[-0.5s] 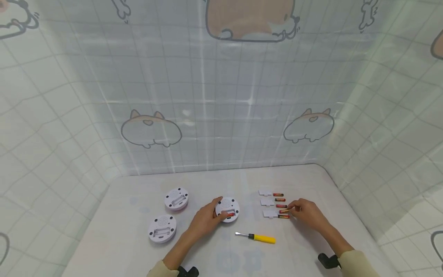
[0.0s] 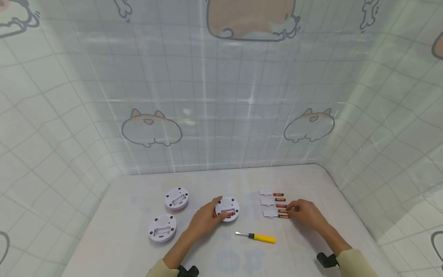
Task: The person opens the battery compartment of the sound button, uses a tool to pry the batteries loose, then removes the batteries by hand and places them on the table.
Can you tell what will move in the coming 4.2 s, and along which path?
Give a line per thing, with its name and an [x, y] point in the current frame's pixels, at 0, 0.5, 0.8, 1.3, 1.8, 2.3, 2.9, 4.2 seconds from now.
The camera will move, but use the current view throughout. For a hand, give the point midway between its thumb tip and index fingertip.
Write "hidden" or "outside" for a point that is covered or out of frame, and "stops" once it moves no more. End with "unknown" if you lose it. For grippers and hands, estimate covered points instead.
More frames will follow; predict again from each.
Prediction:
round white sound button: [227, 209] [227, 210] [227, 210] [227, 210] [228, 210] [228, 209] [228, 209] [218, 206]
red and black battery: [230, 215] [230, 215] [230, 215] [230, 215] [230, 215] [230, 216] [233, 213] [285, 224]
left hand: [219, 207] [219, 207] [219, 208] [219, 208] [219, 208] [221, 212] [220, 213] [210, 210]
right hand: [283, 214] [282, 215] [281, 213] [256, 211] [225, 220] [226, 220] [230, 216] [285, 228]

